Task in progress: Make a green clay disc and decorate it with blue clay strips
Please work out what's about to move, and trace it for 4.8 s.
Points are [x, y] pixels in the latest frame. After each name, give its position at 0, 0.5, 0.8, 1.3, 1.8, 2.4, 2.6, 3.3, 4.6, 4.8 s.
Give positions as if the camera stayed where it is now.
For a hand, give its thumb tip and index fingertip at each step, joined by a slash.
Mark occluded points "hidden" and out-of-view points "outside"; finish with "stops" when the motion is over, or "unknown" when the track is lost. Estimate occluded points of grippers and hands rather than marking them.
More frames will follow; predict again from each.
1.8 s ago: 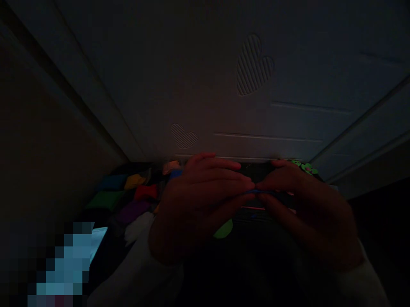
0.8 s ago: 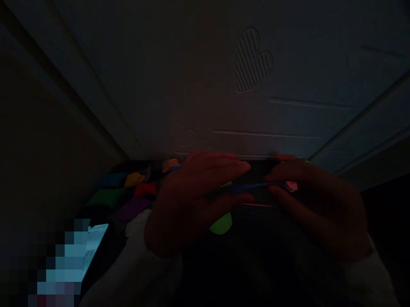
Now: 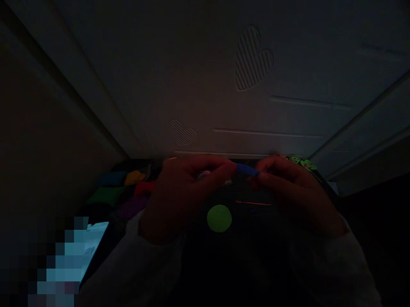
left hand: [235, 170]/[235, 169] [236, 173]/[234, 161] [238, 180]/[237, 170] [242, 182]/[244, 170] [242, 184]/[247, 173] [241, 186]/[245, 167] [242, 184]/[247, 173] stops
right hand: [258, 177]/[256, 174] [252, 178]/[249, 174] [252, 184]/[246, 173] [252, 186]/[246, 176] [252, 187]/[248, 182] [255, 184]/[253, 175] [254, 187]/[250, 176] [255, 186]/[253, 173] stops

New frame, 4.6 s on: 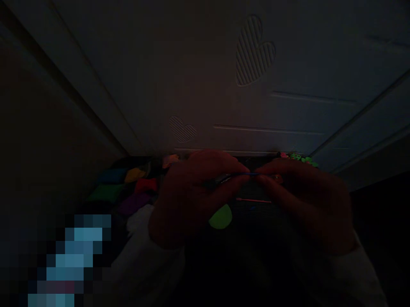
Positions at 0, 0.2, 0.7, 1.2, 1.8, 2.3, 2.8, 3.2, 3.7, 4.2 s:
blue clay strip: [252, 174] [253, 173] [254, 172] [254, 167] [270, 181] [272, 183] [263, 174] [257, 166] [245, 163] [241, 172]
left hand: [245, 182]/[249, 173] [244, 181]/[249, 172] [243, 180]/[247, 170] [238, 178]/[240, 163] [265, 185]/[268, 179] [276, 190]/[274, 179] [295, 220]/[299, 228] [239, 191]/[235, 160] [227, 165]/[226, 158] [229, 168]/[232, 165]
right hand: [259, 184]/[256, 175] [260, 183]/[257, 173] [265, 182]/[262, 166] [270, 177]/[268, 167] [276, 190]/[271, 172] [290, 189]/[284, 175] unknown

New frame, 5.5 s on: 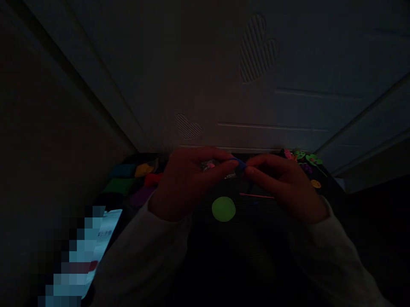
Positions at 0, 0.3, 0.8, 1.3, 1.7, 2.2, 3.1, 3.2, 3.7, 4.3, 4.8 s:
blue clay strip: [243, 165] [243, 164] [236, 175] [224, 212] [228, 213] [227, 210] [229, 210] [229, 210] [229, 212] [229, 212] [224, 213]
left hand: [237, 164]/[237, 163] [237, 160]/[235, 153] [230, 158]/[228, 154] [223, 205]/[222, 202] [222, 201]/[219, 197] [221, 199]/[217, 197] [224, 203]/[221, 195] [224, 203]/[221, 195] [226, 205]/[223, 195] [227, 208]/[223, 191] [221, 203]/[218, 189]
right hand: [246, 173]/[241, 171] [247, 171]/[244, 171] [239, 187]/[234, 182] [238, 217]/[235, 215] [229, 220]/[230, 217] [233, 230]/[225, 214] [233, 219]/[229, 210] [232, 219]/[228, 212] [232, 220]/[231, 213] [232, 218]/[231, 212] [228, 220]/[225, 214]

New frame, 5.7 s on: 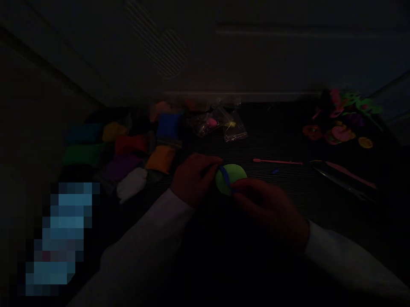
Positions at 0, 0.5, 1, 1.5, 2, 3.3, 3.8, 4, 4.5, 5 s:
left hand: [218, 167]/[221, 161] [218, 170]/[222, 166] [221, 170]/[222, 166] [221, 170]/[223, 167] [222, 172]/[223, 167] [224, 183]/[229, 181] [223, 182]/[229, 177] [224, 181]/[230, 177] [223, 180]/[229, 177] [219, 175]/[226, 166]
right hand: [236, 198]/[230, 188] [236, 195]/[231, 185] [237, 195]/[232, 185] [236, 196]/[231, 186] [237, 196]/[231, 186] [241, 195]/[232, 188] [242, 191]/[235, 184] stops

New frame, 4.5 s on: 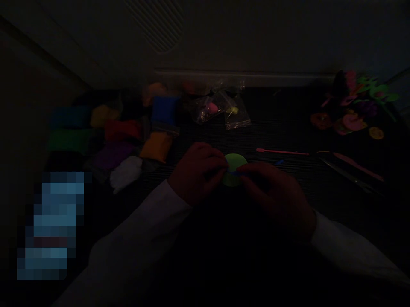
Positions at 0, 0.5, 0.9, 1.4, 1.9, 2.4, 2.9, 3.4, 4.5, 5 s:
left hand: [224, 171]/[230, 168] [219, 165]/[227, 155] [222, 167]/[228, 164] [224, 172]/[228, 169] [224, 171]/[227, 169] [226, 174]/[228, 169] [223, 172]/[227, 168] [225, 174]/[228, 171] [226, 172]/[228, 168] [227, 175]/[229, 171]
right hand: [244, 180]/[237, 171] [244, 182]/[235, 173] [243, 182]/[236, 173] [241, 182]/[235, 174] [240, 182]/[236, 175] [240, 179]/[236, 174] [238, 179]/[234, 174] [239, 180]/[234, 176] [243, 188]/[237, 179] [243, 183]/[239, 177]

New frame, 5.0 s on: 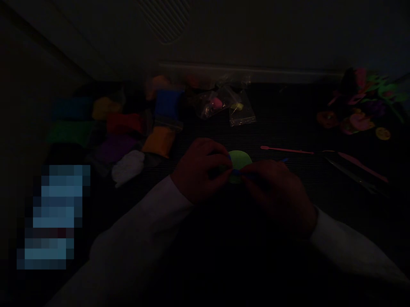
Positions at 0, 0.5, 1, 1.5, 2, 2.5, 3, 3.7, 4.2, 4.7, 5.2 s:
blue clay strip: [236, 172] [238, 174] [236, 174] [235, 173] [232, 171] [234, 172] [233, 171] [233, 171] [229, 166] [230, 169] [229, 165]
left hand: [230, 172]/[232, 168] [232, 174]/[235, 169] [232, 172]/[235, 169] [229, 169]/[234, 166] [218, 158]/[225, 157] [228, 170]/[231, 167] [222, 167]/[233, 166] [223, 166]/[231, 164] [219, 166]/[226, 166] [218, 163]/[226, 163] [219, 163]/[227, 163]
right hand: [247, 181]/[242, 174] [245, 183]/[240, 177] [240, 185]/[238, 180] [240, 188]/[236, 182] [244, 187]/[241, 181] [243, 186]/[241, 181] [242, 189]/[238, 182] [240, 199]/[236, 185] [238, 190]/[231, 174] [242, 188]/[236, 176] [239, 187]/[232, 171]

